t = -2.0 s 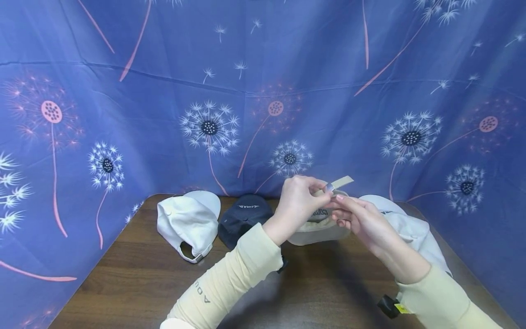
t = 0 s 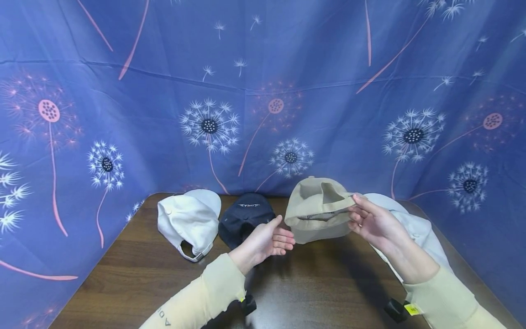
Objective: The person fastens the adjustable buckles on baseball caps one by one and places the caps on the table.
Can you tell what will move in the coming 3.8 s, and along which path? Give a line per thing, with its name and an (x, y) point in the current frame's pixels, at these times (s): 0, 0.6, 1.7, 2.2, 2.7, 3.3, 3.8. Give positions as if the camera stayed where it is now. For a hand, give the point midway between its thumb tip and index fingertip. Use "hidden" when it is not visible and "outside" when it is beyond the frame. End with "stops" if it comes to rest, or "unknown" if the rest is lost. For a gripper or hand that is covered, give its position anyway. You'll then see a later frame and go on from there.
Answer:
beige baseball cap: (319, 210) (324, 211) (335, 206) (337, 211) (331, 215) (324, 223) (322, 228)
left hand: (294, 229) (302, 236) (300, 201) (306, 202) (305, 206) (297, 216) (295, 209)
right hand: (363, 200) (371, 206) (382, 247) (382, 212) (375, 216) (364, 222) (356, 226)

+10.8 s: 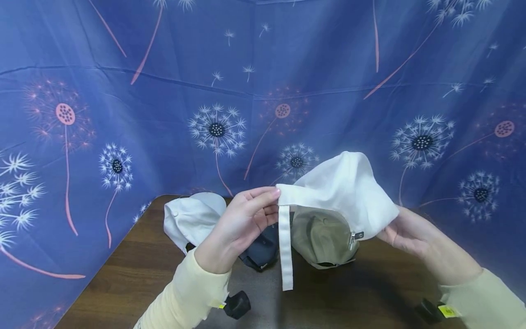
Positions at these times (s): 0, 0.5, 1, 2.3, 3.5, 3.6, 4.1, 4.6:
white Colorado baseball cap: (345, 194) (330, 219) (322, 228) (312, 213) (309, 211) (309, 211) (309, 212) (312, 216)
left hand: (286, 195) (278, 220) (276, 226) (279, 204) (275, 205) (275, 205) (274, 207) (272, 208)
right hand: (383, 204) (375, 238) (362, 250) (337, 244) (343, 239) (348, 235) (355, 232) (370, 225)

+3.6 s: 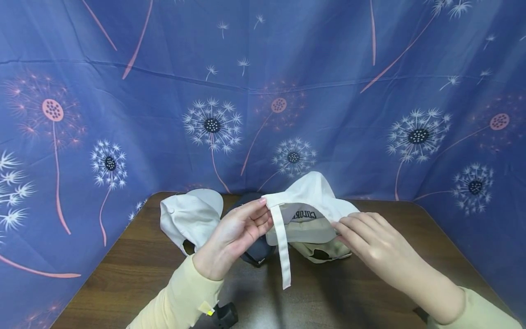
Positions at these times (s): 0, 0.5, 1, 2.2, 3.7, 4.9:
white Colorado baseball cap: (307, 207) (306, 208) (310, 213) (299, 248) (300, 240) (302, 251)
left hand: (272, 202) (271, 204) (269, 205) (269, 219) unknown
right hand: (345, 231) (352, 228) (368, 222) (351, 219) (347, 202) (347, 204)

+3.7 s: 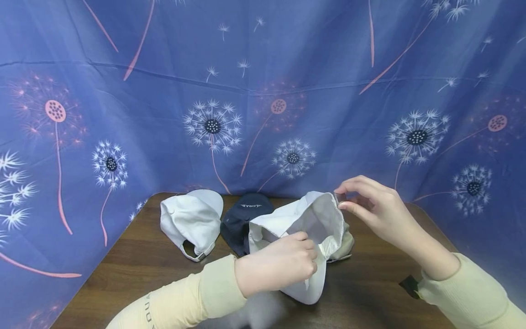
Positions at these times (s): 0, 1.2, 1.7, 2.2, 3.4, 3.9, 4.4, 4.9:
white Colorado baseball cap: (299, 239) (301, 251) (299, 249) (299, 251) (298, 252) stops
right hand: (345, 202) (346, 204) (345, 204) (343, 207) (342, 206) (337, 208) (333, 209) (335, 202)

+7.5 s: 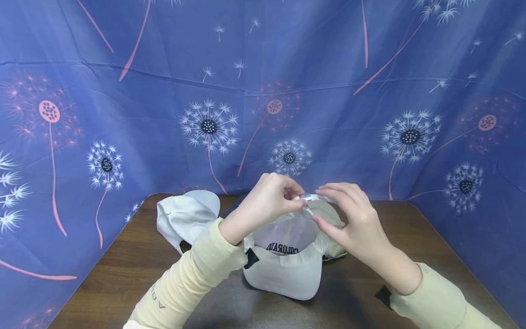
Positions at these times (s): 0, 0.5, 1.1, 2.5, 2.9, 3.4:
white Colorado baseball cap: (284, 247) (284, 248) (286, 252) (318, 247) (315, 237) (317, 226)
left hand: (309, 200) (310, 201) (313, 206) (278, 273) (276, 252) (279, 253)
right hand: (322, 205) (313, 201) (319, 204) (339, 192) (339, 185) (343, 186)

